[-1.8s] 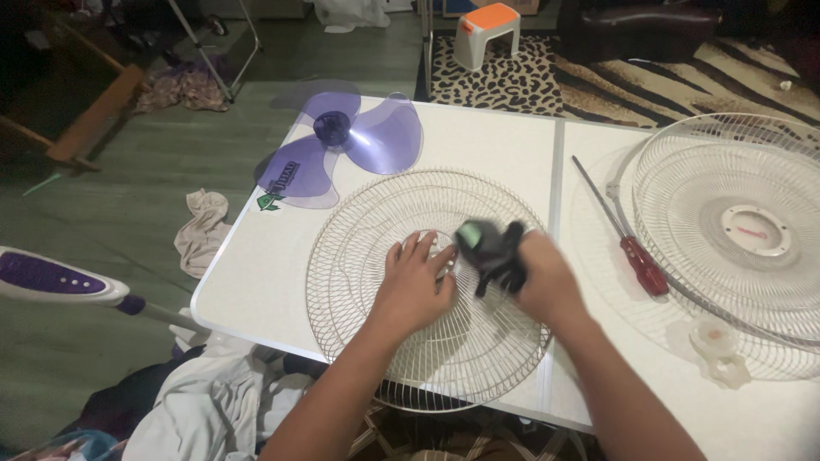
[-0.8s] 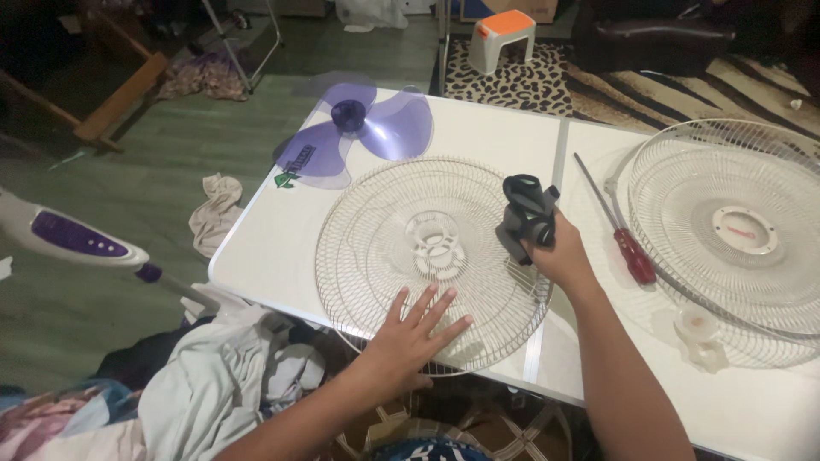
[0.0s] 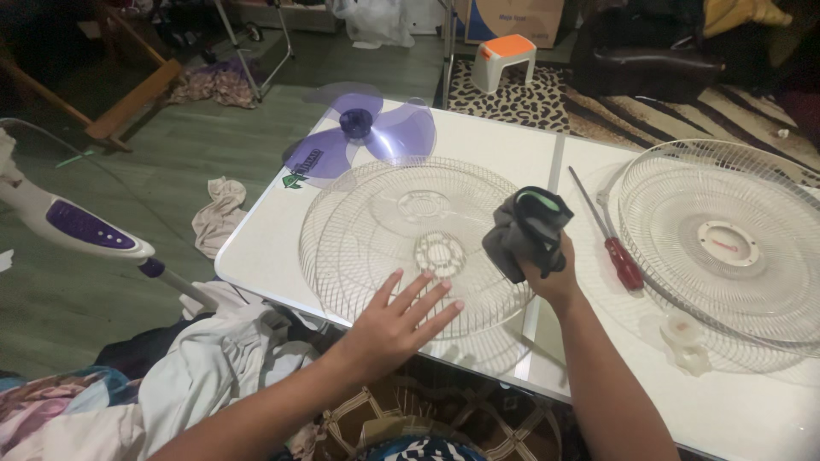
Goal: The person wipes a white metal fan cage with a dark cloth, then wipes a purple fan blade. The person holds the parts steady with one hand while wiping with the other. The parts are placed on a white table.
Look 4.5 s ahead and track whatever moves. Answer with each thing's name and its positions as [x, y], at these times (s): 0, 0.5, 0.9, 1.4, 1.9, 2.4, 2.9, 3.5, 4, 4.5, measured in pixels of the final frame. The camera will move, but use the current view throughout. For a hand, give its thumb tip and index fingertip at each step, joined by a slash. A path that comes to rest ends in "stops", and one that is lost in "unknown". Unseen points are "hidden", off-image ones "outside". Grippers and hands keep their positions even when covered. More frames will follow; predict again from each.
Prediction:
white wire fan cage with perforated hub: [423, 215] [432, 185] [476, 172] [444, 179] [416, 189] [399, 215] [408, 229] [409, 241] [411, 234] [426, 235]
dark gray cloth with green patch: [527, 233] [616, 235] [622, 230] [686, 191] [587, 189] [472, 305] [534, 334] [607, 273] [591, 272] [601, 287]
left hand: [427, 327]/[460, 302] [394, 214]/[430, 195] [328, 182]/[367, 143] [298, 198]/[310, 143] [323, 230]/[312, 182] [363, 257]/[366, 218] [344, 304]/[344, 281] [318, 335]/[294, 308] [322, 327]/[292, 297] [315, 304]/[297, 256]
right hand: [513, 241]/[516, 217] [585, 235]/[593, 212] [596, 205]/[614, 189] [633, 177]/[676, 147] [535, 202]/[574, 162] [462, 304]/[478, 270] [500, 343]/[530, 280] [586, 281]/[604, 224] [591, 260]/[597, 180] [556, 251]/[610, 236]

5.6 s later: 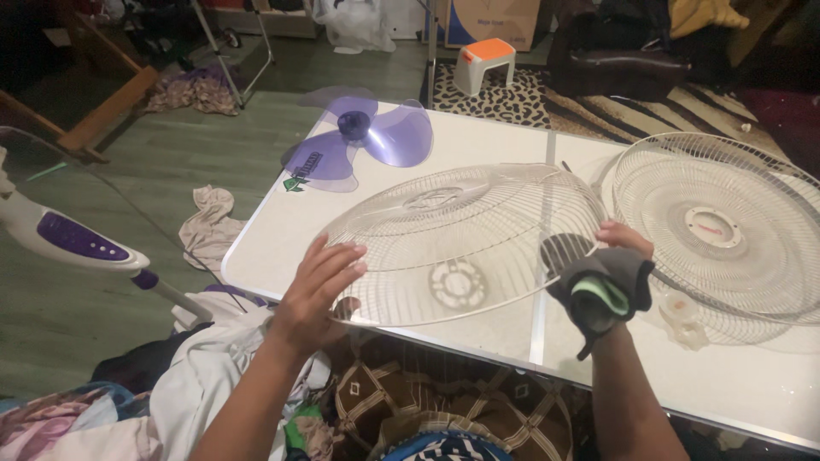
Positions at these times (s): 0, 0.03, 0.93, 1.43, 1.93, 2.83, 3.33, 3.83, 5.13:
white wire fan cage with perforated hub: [448, 224] [448, 224] [401, 233] [413, 236] [437, 188] [446, 230] [453, 243] stops
purple three-blade fan propeller: [354, 125] [354, 125] [354, 125] [354, 125] [354, 125] [354, 125] [354, 125] [354, 125] [357, 50]
dark gray cloth with green patch: [597, 287] [594, 290] [545, 305] [594, 232] [603, 193] [569, 201] [568, 217] stops
left hand: [367, 297]/[364, 263] [367, 297]/[364, 262] [373, 305]/[384, 282] [318, 308]/[313, 289] [282, 234]/[275, 207] [333, 221]/[336, 210] [354, 214]/[349, 215] [326, 173]/[341, 189] [270, 126]/[278, 129]
right hand: [559, 259]/[604, 241] [556, 260]/[601, 243] [515, 299]/[562, 272] [555, 222]/[570, 194] [573, 194]/[578, 179] [562, 223]/[578, 196] [558, 238]/[572, 215] [555, 242]/[573, 216] [551, 234]/[571, 208]

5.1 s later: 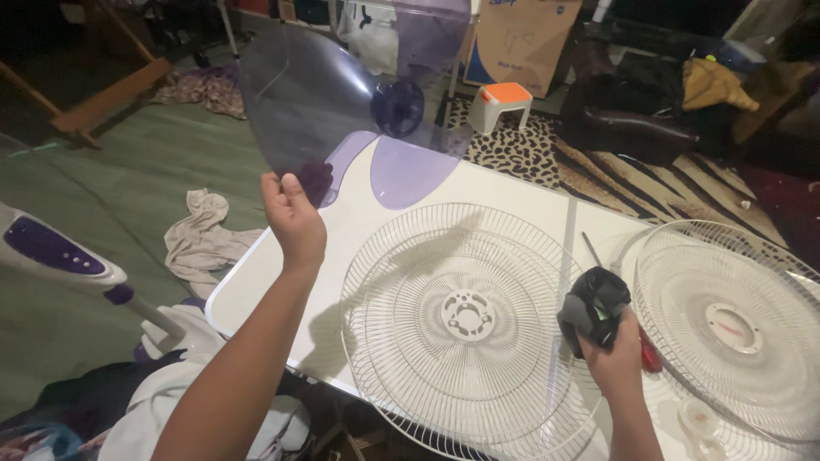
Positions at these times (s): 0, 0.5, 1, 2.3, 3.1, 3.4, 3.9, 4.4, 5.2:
white wire fan cage with perforated hub: [468, 315] [456, 313] [450, 304] [419, 279] [399, 253] [397, 237] [388, 205] [380, 187] [382, 179]
purple three-blade fan propeller: [397, 106] [443, 158] [463, 205] [400, 192] [355, 201] [374, 210] [350, 191] [365, 177] [475, 223]
dark gray cloth with green patch: [593, 309] [594, 313] [609, 320] [523, 313] [466, 375] [452, 340] [451, 275] [460, 244] [682, 333]
left hand: [289, 173]/[297, 176] [323, 211]/[337, 205] [341, 237]/[358, 236] [289, 256]/[302, 250] [259, 278]/[270, 271] [275, 282]/[288, 275] [291, 275]/[294, 267] [315, 248]/[319, 240] [362, 257]/[374, 256]
right hand: [576, 325]/[600, 299] [578, 323]/[592, 306] [581, 327]/[586, 309] [501, 316]/[498, 303] [470, 393]/[467, 348] [457, 365]/[458, 327] [448, 292]/[454, 270] [455, 260]/[461, 247] [651, 323]/[657, 310]

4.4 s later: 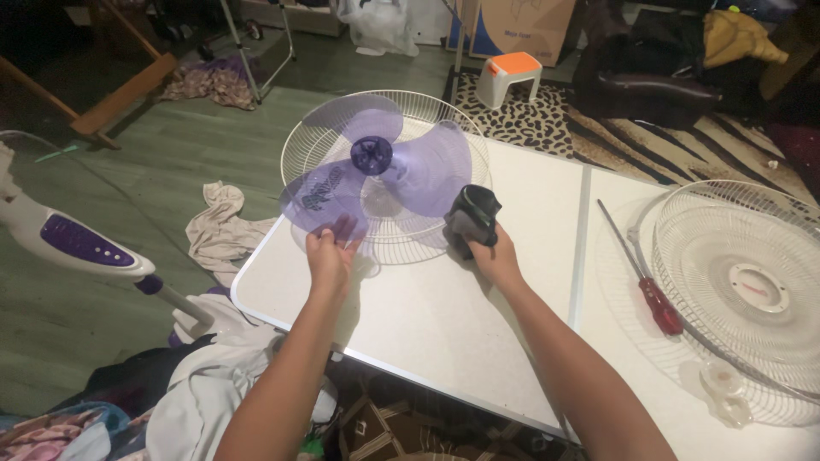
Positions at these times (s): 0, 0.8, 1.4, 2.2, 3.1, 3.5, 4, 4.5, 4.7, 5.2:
purple three-blade fan propeller: [372, 156] [486, 196] [520, 293] [518, 293] [530, 283] [522, 290] [520, 286] stops
dark gray cloth with green patch: [471, 219] [702, 296] [601, 282] [578, 282] [604, 272] [545, 297] [552, 282] [577, 274] [556, 284] [604, 260]
left hand: [327, 231]/[330, 223] [374, 237]/[385, 235] [411, 258]/[422, 263] [425, 249]/[421, 245] [541, 307]/[544, 259] [532, 313]/[528, 263] [534, 310]/[526, 264] stops
right hand: [467, 235]/[472, 222] [670, 288]/[676, 275] [587, 295]/[583, 287] [567, 296]/[563, 281] [582, 286]/[594, 268] [539, 307]/[553, 276] [552, 302]/[567, 271] [567, 287]/[580, 261] [541, 303]/[568, 276] [581, 272]/[608, 252]

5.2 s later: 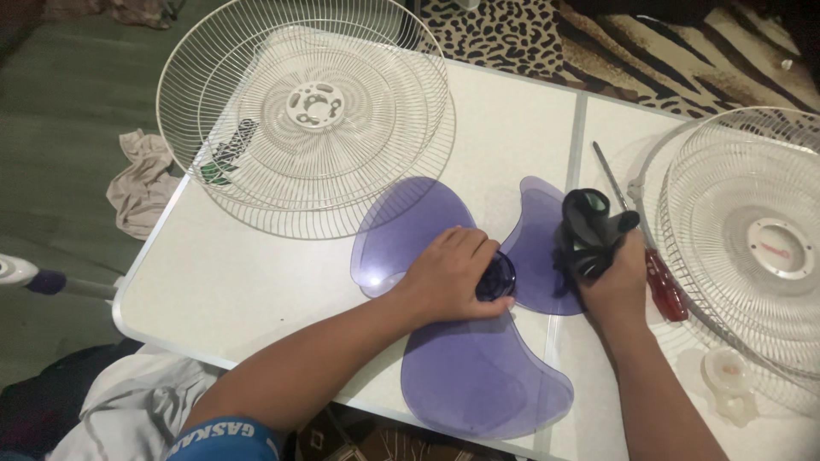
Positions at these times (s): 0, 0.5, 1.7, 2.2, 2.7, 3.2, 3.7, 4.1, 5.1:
purple three-blade fan propeller: [488, 277] [488, 278] [490, 279] [484, 277] [485, 281] [480, 287] [476, 277] [477, 278] [469, 278]
dark gray cloth with green patch: [593, 239] [574, 249] [563, 263] [539, 270] [528, 280] [528, 286] [574, 268] [520, 300] [574, 264]
left hand: [507, 305]/[491, 249] [508, 306]/[490, 253] [513, 306]/[504, 255] [510, 289]/[504, 265] [515, 319]/[513, 262] [518, 309]/[512, 276] [511, 279]/[504, 243] [488, 268]/[495, 249] [478, 267]/[489, 244]
right hand: [564, 255]/[599, 228] [561, 264]/[588, 234] [554, 289]/[572, 248] [524, 293]/[531, 267] [511, 322]/[522, 285] [504, 314]/[561, 243] [565, 285]/[592, 246] [495, 325]/[535, 285] [557, 277]/[587, 235]

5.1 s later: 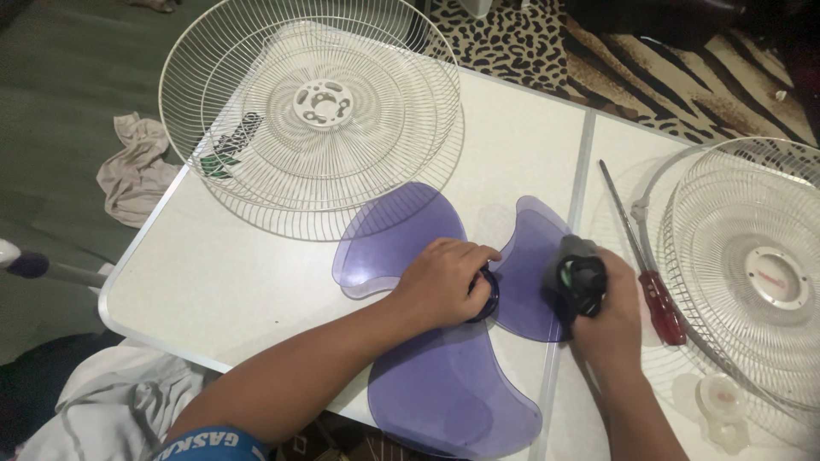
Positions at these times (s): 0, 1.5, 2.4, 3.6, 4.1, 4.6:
dark gray cloth with green patch: [575, 282] [513, 339] [529, 323] [600, 271] [527, 321] [563, 294]
left hand: [480, 279]/[493, 256] [478, 277]/[497, 256] [479, 277]/[497, 259] [502, 308]/[509, 277] [494, 310]/[508, 277] [502, 307]/[510, 276]
right hand: [557, 293]/[590, 253] [519, 355]/[520, 308] [508, 339]/[536, 299] [580, 297]/[618, 271] [505, 347]/[531, 300] [544, 314]/[581, 293]

